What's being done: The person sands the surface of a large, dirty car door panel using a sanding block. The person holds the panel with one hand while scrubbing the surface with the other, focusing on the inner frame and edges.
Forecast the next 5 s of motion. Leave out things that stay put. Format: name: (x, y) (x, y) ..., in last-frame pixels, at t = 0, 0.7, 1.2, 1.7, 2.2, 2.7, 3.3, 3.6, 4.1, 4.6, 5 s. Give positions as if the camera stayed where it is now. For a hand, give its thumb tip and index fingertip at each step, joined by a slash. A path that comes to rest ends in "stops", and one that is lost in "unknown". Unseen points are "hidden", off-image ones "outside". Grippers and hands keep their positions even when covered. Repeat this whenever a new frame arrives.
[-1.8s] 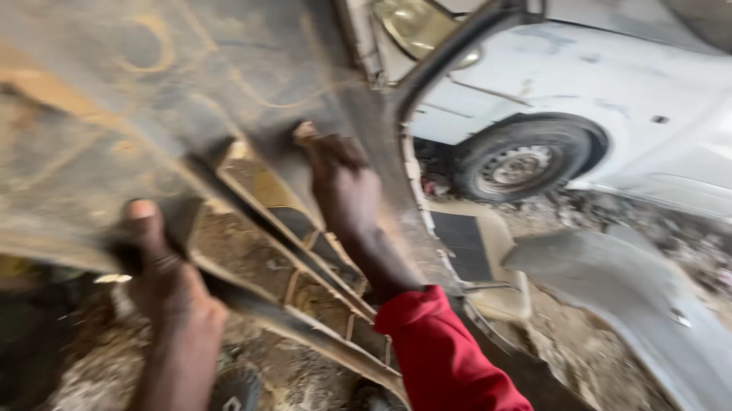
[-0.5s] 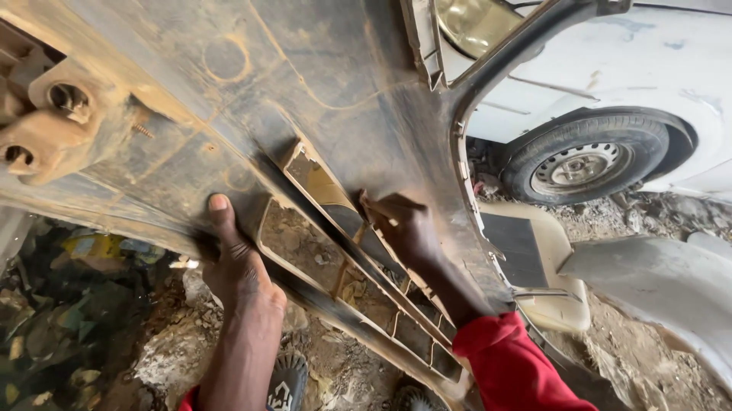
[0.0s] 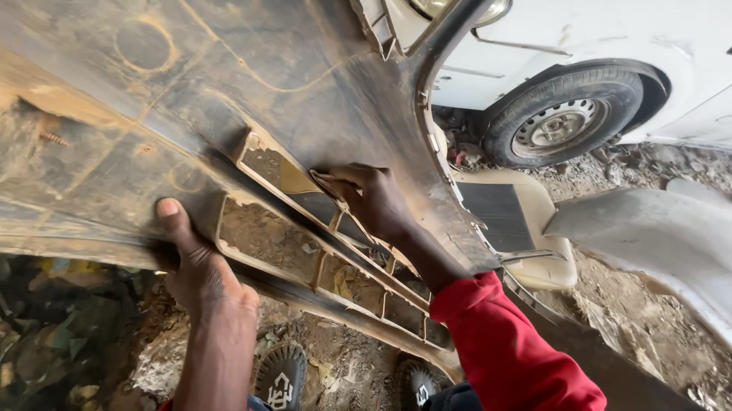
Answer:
large dirty grey plastic car bumper panel: (315, 154) (344, 169) (357, 172) (324, 175) (342, 169) (345, 173) (348, 171) (348, 174) (351, 172) (342, 171) (341, 173)
worn brown folded sandpaper: (321, 180) (427, 233) (439, 230) (420, 230) (407, 235) (409, 226) (386, 231) (390, 233) (384, 228) stops
left hand: (169, 187)/(189, 234) (173, 197)/(194, 224) (197, 200)/(212, 190) (133, 203)/(149, 197) (157, 189)/(169, 240) (178, 194)/(210, 229) (181, 193)/(212, 225) (177, 193)/(207, 224) (184, 191)/(212, 232) (170, 195)/(197, 234) (169, 194)/(198, 232)
right hand: (332, 186)/(327, 179) (434, 239)/(434, 237) (441, 231)/(434, 236) (419, 234)/(417, 235) (405, 236)/(401, 239) (412, 234)/(405, 226) (390, 235)/(378, 234) (395, 235)/(382, 232) (390, 233)/(382, 223) (385, 234)/(374, 224) (391, 229)/(373, 225)

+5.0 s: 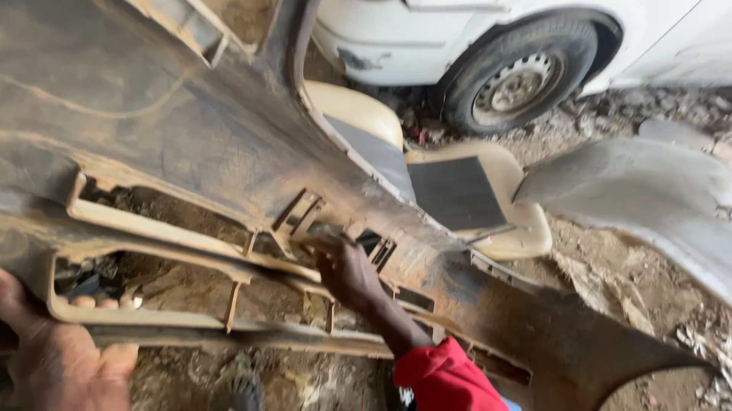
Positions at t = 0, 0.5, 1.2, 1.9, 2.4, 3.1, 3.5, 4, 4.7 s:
worn brown folded sandpaper: (307, 242) (323, 245) (329, 250) (338, 248) (332, 246) (340, 250) stops
left hand: outside/(58, 302) (1, 272)/(67, 301) (19, 271)/(57, 306) (34, 283)/(58, 311) (30, 270)/(51, 316) (27, 273)/(57, 310) (9, 274)/(67, 312) (14, 273)/(79, 296) outside/(28, 258)
right hand: (316, 245)/(296, 244) (325, 256)/(307, 250) (340, 250)/(321, 253) (341, 260)/(328, 256) (341, 244)/(322, 240) (338, 247)/(325, 245) (353, 254)/(342, 263) (336, 260)/(330, 257) (349, 248)/(342, 263)

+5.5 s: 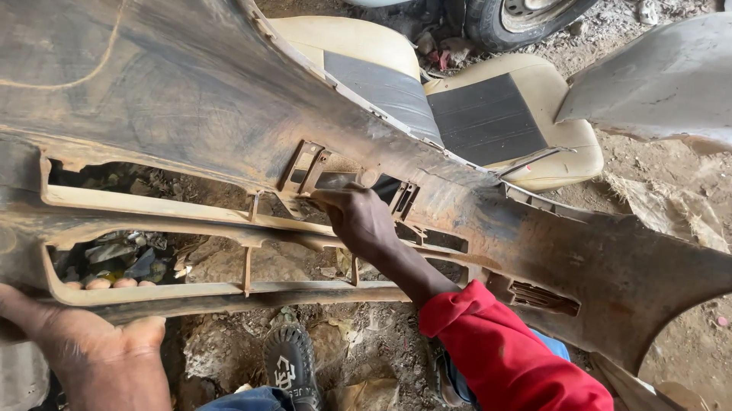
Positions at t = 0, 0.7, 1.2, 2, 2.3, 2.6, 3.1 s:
left hand: outside/(66, 293) outside/(67, 301) outside/(67, 301) (29, 274)/(70, 300) (35, 272)/(71, 291) (87, 290)/(79, 292) (10, 293)/(78, 284)
right hand: (318, 192)/(313, 200) (321, 197)/(313, 194) (333, 199)/(317, 199) (333, 206)/(314, 204) (334, 202)/(314, 201) (328, 200)/(312, 201) (334, 198)/(318, 200)

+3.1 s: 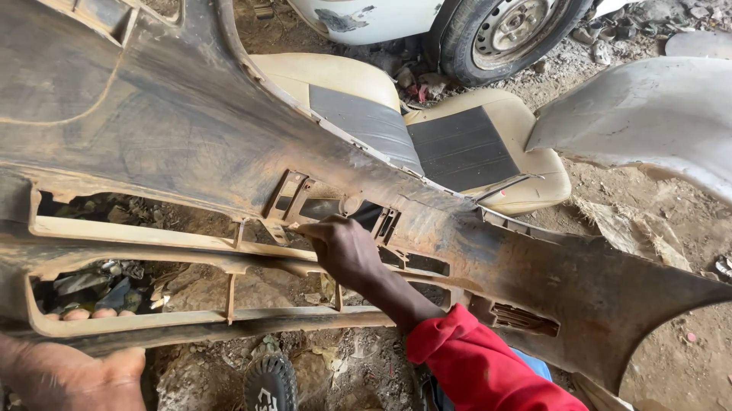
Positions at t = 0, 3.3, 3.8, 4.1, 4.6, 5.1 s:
large dirty grey plastic car bumper panel: (229, 186) hidden hidden hidden (243, 181) (241, 178)
worn brown folded sandpaper: (302, 229) (324, 220) (327, 218) (332, 223) (361, 204) (342, 219)
right hand: (317, 224)/(302, 226) (332, 223)/(330, 234) (334, 222)/(323, 229) (337, 225)/(328, 230) (366, 210)/(359, 208) (359, 216)/(343, 219)

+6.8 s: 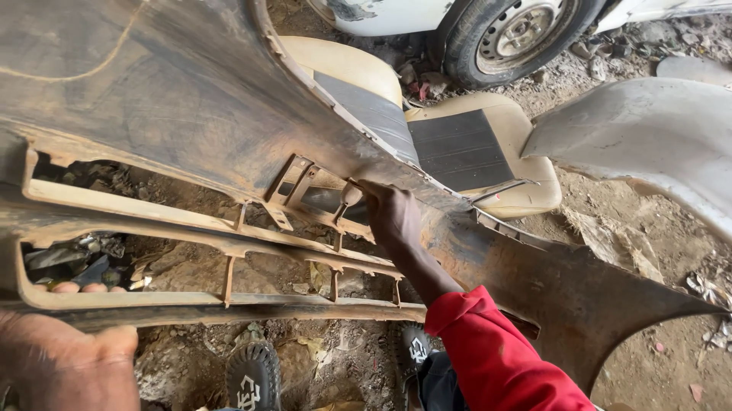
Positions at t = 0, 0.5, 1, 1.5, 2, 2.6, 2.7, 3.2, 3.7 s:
worn brown folded sandpaper: (358, 185) (350, 196) (314, 194) (309, 199) (309, 199) (308, 202) (312, 200) (319, 191) (353, 176)
left hand: (8, 286)/(38, 297) outside/(25, 280) outside/(26, 286) outside/(29, 276) outside/(34, 287) outside/(28, 286) outside/(25, 290) (46, 298)/(55, 298) (6, 269)/(43, 290)
right hand: (365, 191)/(352, 186) (357, 198)/(342, 201) (316, 199)/(304, 194) (313, 205)/(304, 203) (312, 205)/(306, 200) (311, 203)/(302, 203) (309, 199)/(304, 200) (312, 192)/(313, 192) (345, 176)/(350, 171)

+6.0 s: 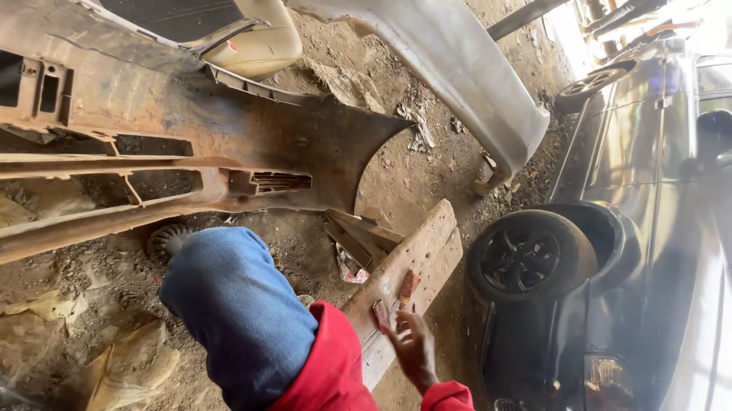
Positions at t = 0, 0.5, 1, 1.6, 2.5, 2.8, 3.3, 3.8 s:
pinkish folded sandpaper: (381, 314) (374, 281) (348, 215) outside outside outside outside outside
right hand: (389, 324)/(396, 318) (380, 289)/(367, 292) (342, 233)/(331, 228) outside outside outside outside outside

